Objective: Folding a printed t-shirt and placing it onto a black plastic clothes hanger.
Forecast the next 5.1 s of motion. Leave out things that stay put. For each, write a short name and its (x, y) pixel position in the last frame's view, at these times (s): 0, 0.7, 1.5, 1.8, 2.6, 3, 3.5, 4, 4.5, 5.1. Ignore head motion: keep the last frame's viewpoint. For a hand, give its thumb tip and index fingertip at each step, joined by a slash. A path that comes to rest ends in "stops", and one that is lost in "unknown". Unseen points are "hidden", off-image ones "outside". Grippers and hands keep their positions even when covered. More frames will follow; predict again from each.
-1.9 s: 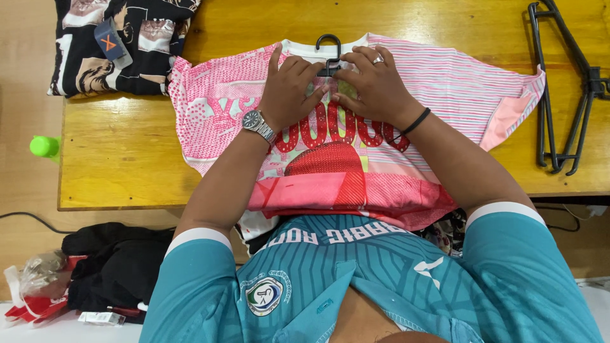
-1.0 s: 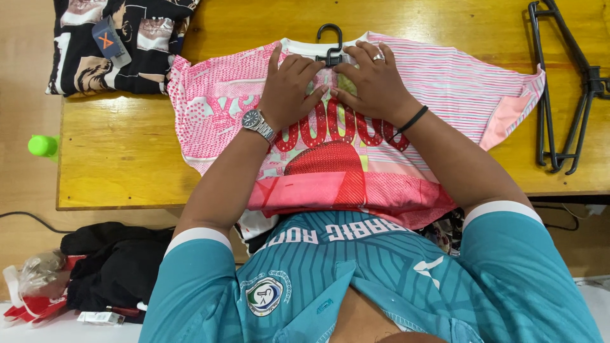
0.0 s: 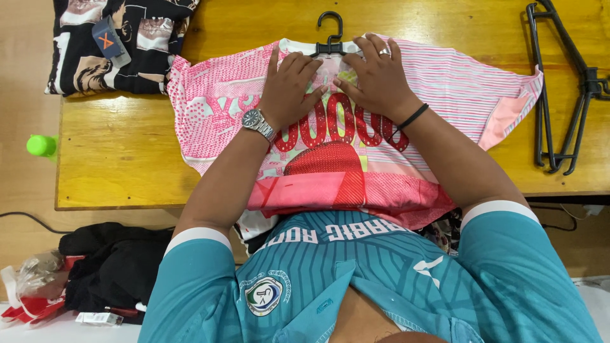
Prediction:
black plastic hanger: (330, 50) (327, 31) stops
left hand: (325, 86)/(319, 61) (308, 69)/(298, 44) (307, 76)/(298, 46) stops
right hand: (337, 79)/(348, 58) (356, 57)/(371, 41) (350, 73)/(353, 39) stops

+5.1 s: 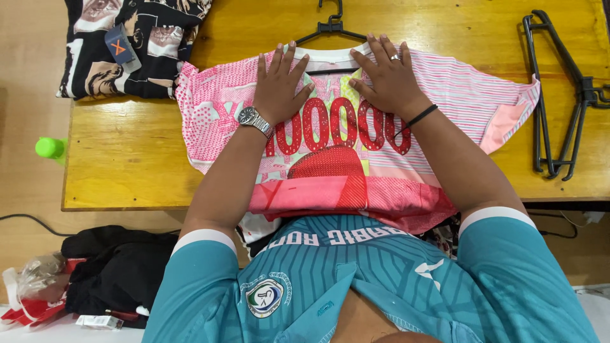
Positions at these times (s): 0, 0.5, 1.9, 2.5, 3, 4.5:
left hand: (311, 84)/(305, 55) (306, 81)/(299, 51) (248, 53)/(226, 34) (242, 60)/(214, 43) (241, 57)/(213, 39) (207, 76)/(202, 74)
right hand: (353, 81)/(356, 50) (354, 79)/(357, 48) (375, 73)/(390, 40) (384, 61)/(395, 31) (382, 63)/(394, 34) (412, 52)/(411, 42)

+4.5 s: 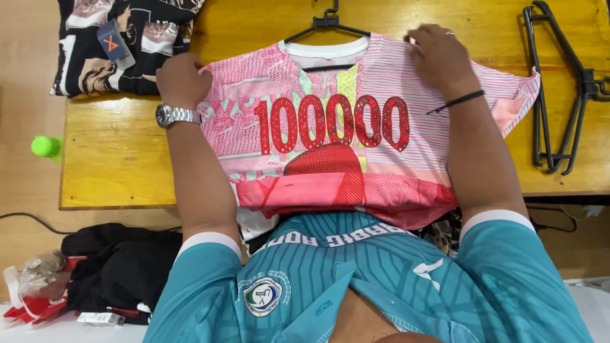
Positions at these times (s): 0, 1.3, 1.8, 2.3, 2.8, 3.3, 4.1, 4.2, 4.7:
pink printed t-shirt: (332, 135) (336, 119) (335, 104) (329, 100) stops
black plastic hanger: (326, 30) (335, 14) (332, 17) stops
left hand: (203, 73)/(199, 71) (132, 48)/(124, 53) (123, 21)/(117, 21) (262, 47)/(252, 12) (294, 62)/(283, 39) (295, 61)/(282, 35) (303, 66)/(281, 26) (303, 62)/(279, 23) (300, 70)/(278, 41)
right hand: (412, 46)/(410, 35) (511, 30)/(520, 29) unknown

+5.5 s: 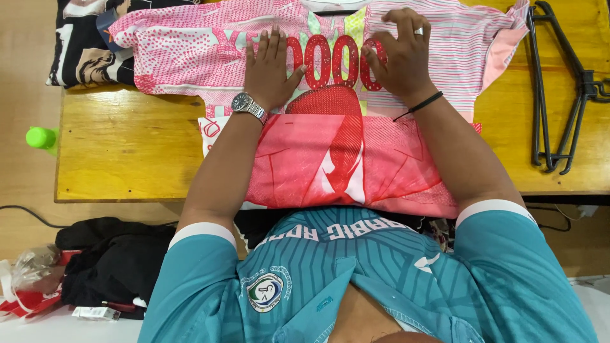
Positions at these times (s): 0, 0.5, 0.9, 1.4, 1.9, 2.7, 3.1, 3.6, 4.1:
left hand: (303, 67)/(281, 35) (304, 68)/(282, 37) (303, 68)/(282, 36) (303, 68)/(281, 37) (302, 69)/(281, 38) (303, 69)/(281, 37) (303, 68)/(283, 37) (338, 111)/(339, 78) (338, 114)/(339, 88)
right hand: (364, 44)/(375, 32) (366, 42)/(386, 50) (363, 45)/(377, 51) (362, 48)/(379, 7) (362, 51)/(384, 7) (353, 65)/(377, 13) (356, 63)/(373, 11) (343, 80)/(346, 39) (341, 91)/(341, 57)

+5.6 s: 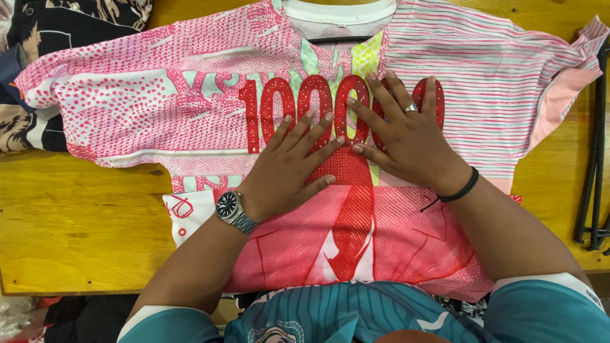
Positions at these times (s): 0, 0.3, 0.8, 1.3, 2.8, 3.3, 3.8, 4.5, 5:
left hand: (333, 178)/(341, 135) (333, 178)/(340, 135) (333, 178)/(339, 135) (332, 178)/(339, 135) (332, 205)/(336, 131) (331, 206)/(334, 123) (305, 125)/(285, 64) (293, 123)/(271, 62) (227, 113)/(208, 42)
right hand: (354, 148)/(351, 99) (353, 148)/(351, 99) (353, 148)/(350, 99) (353, 148)/(350, 100) (352, 150)/(350, 99) (354, 151)/(353, 99) (364, 157)/(370, 100) (445, 61)/(497, 5) (464, 59)/(514, 3)

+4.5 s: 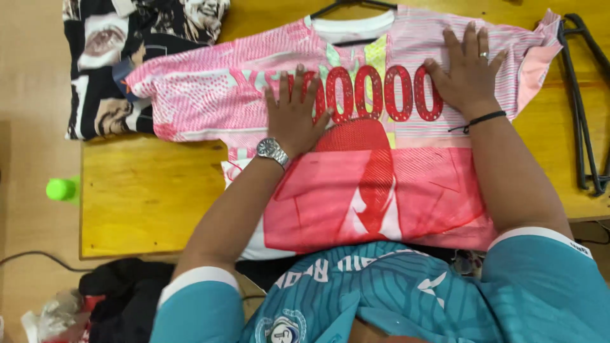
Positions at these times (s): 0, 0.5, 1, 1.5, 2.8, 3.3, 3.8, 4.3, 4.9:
left hand: (332, 109)/(317, 72) (292, 95)/(284, 56) (297, 95)/(288, 56) (299, 94)/(289, 55) (283, 98)/(270, 66) (283, 99)/(269, 67) (280, 97)/(267, 65) (265, 99)/(246, 70) (267, 96)/(246, 69)
right hand: (430, 60)/(454, 25) (441, 54)/(463, 20) (455, 45)/(477, 47) unknown

